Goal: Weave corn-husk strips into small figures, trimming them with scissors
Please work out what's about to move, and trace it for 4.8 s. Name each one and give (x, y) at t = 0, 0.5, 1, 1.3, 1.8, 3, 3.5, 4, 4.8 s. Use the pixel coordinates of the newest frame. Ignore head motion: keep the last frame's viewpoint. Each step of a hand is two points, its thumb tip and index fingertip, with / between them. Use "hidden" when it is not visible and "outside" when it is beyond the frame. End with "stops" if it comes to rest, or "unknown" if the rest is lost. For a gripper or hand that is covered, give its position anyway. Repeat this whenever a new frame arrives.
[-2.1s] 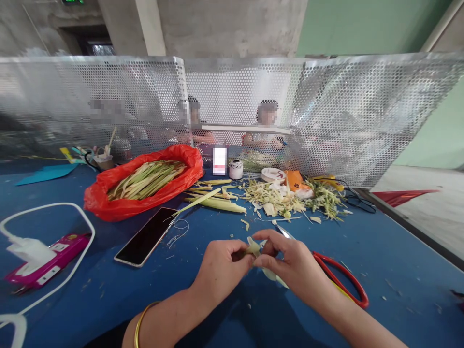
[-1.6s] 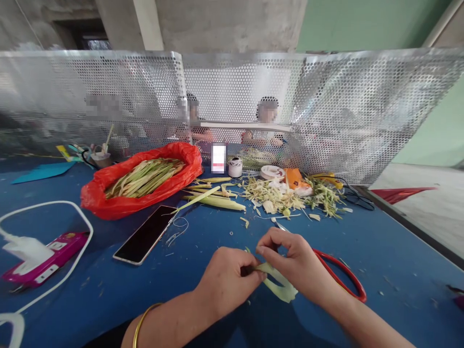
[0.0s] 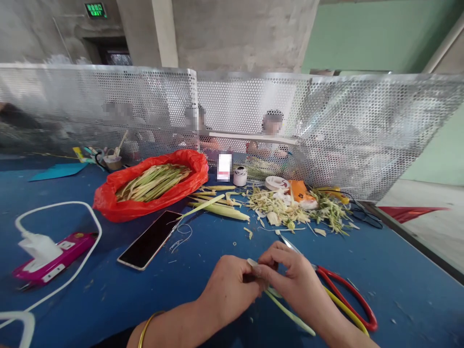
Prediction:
pale green woven corn-husk figure: (260, 275) (276, 297) (274, 294) (271, 284) (255, 256) (243, 239) (242, 241) (250, 254) (250, 255)
left hand: (263, 280)/(263, 298) (280, 318)/(276, 326) (280, 314)/(280, 318) (283, 299)/(282, 310) (264, 264)/(266, 273) (254, 242)/(254, 249) (254, 244)/(255, 246) (262, 255)/(260, 259) (259, 244)/(260, 258)
right hand: (257, 263)/(262, 276) (269, 234)/(274, 251) (288, 230)/(286, 241) (270, 234)/(264, 238) (266, 245)/(268, 259) (246, 278)/(247, 297) (243, 278)/(247, 301) (268, 245)/(267, 251) (264, 242)/(269, 275)

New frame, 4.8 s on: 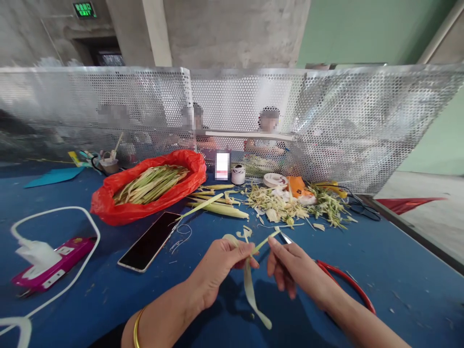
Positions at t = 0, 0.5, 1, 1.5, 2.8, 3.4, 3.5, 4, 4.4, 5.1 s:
pale green woven corn-husk figure: (249, 252) (257, 258) (259, 264) (251, 261) (252, 256) (266, 261) (267, 265) (266, 261) (267, 268) (257, 254)
left hand: (257, 241)/(259, 255) (269, 262)/(268, 281) (265, 255)/(265, 273) (270, 264)/(267, 282) (261, 252)/(257, 257) (281, 260)/(279, 278) (279, 263)/(278, 278) (272, 249)/(272, 265) (275, 264)/(273, 283) (261, 243)/(261, 259)
right hand: (263, 239)/(269, 272) (256, 246)/(261, 260) (263, 241)/(263, 259) (256, 250)/(257, 267) (274, 237)/(269, 237) (250, 234)/(258, 244) (247, 235)/(256, 244) (253, 222)/(258, 234) (253, 227)/(259, 239) (260, 242)/(262, 250)

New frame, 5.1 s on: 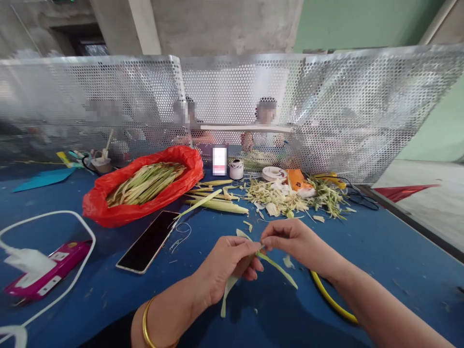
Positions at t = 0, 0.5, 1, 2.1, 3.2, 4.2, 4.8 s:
pale green woven corn-husk figure: (258, 251) (247, 226) (248, 227) (247, 231) (250, 237) (257, 250) (257, 247)
left hand: (262, 240)/(262, 256) (251, 227)/(254, 226) (253, 231)/(256, 229) (246, 229)/(253, 228) (248, 220)/(256, 236) (265, 251)/(259, 262) (263, 245)/(260, 252)
right hand: (261, 239)/(263, 247) (245, 243)/(243, 248) (243, 244)/(246, 256) (257, 230)/(257, 230) (259, 229)/(263, 250) (254, 233)/(262, 243) (256, 228)/(261, 241)

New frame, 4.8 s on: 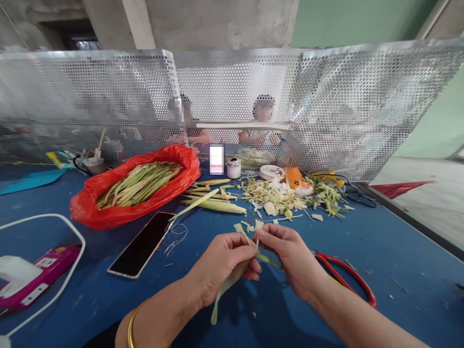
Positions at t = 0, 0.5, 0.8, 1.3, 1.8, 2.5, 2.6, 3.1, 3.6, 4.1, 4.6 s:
pale green woven corn-husk figure: (254, 249) (252, 245) (252, 245) (251, 245) (246, 247) (253, 245) (253, 246) (251, 242) (250, 236) (250, 221) (252, 221)
left hand: (262, 247)/(258, 255) (258, 246)/(257, 252) (255, 233)/(251, 245) (268, 257)/(266, 272) (267, 271)/(265, 280) (254, 233)/(252, 248) (253, 234)/(251, 247) (260, 243)/(255, 253) (251, 232)/(252, 241) (214, 201)/(218, 200) (212, 205)/(206, 191)
right hand: (254, 229)/(259, 243) (255, 225)/(257, 241) (252, 247)/(259, 262) (248, 243)/(256, 252) (244, 246)/(253, 260) (255, 248)/(261, 261) (256, 248)/(264, 260) (252, 235)/(252, 242) (251, 234)/(253, 245) (268, 225)/(274, 238) (268, 222)/(274, 239)

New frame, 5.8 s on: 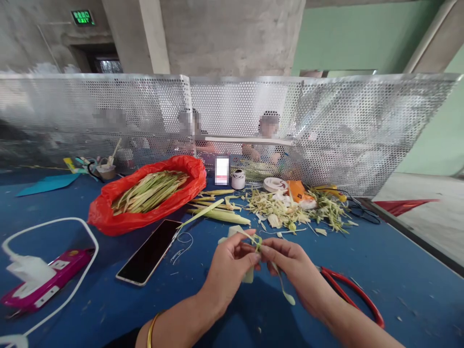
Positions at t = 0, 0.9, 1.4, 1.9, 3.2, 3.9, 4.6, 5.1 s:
pale green woven corn-husk figure: (257, 246) (270, 244) (263, 247) (259, 254) (248, 254) (253, 256) (256, 256) (259, 253)
left hand: (265, 253)/(259, 232) (218, 208)/(218, 210) (265, 249)/(269, 252) (263, 248)/(255, 264) (258, 245)/(256, 257) (263, 252)/(260, 258) (263, 250)/(262, 257) (265, 259)/(267, 257)
right hand: (258, 244)/(258, 256) (268, 241)/(278, 255) (263, 248)/(264, 254) (266, 252)/(268, 256) (261, 299)/(247, 287) (246, 300)/(232, 289) (262, 244)/(266, 259) (267, 242)/(271, 255)

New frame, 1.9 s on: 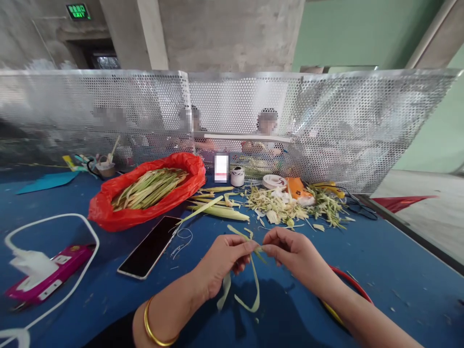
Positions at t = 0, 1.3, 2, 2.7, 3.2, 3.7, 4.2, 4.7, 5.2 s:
pale green woven corn-husk figure: (257, 248) (246, 248) (250, 250) (253, 250) (257, 247) (243, 233) (243, 233) (239, 231) (254, 245)
left hand: (260, 243)/(253, 258) (256, 239)/(253, 251) (260, 246)/(257, 252) (260, 244)/(259, 251) (262, 252)/(264, 251) (249, 231)/(248, 233) (246, 234)/(246, 232) (241, 231)/(241, 230) (261, 252)/(261, 250)
right hand: (263, 246)/(265, 250) (257, 290)/(244, 279) (244, 292)/(230, 282) (259, 239)/(263, 253) (264, 237)/(268, 249) (254, 256)/(253, 247) (253, 254)/(259, 223) (258, 245)/(267, 227) (267, 242)/(258, 234)

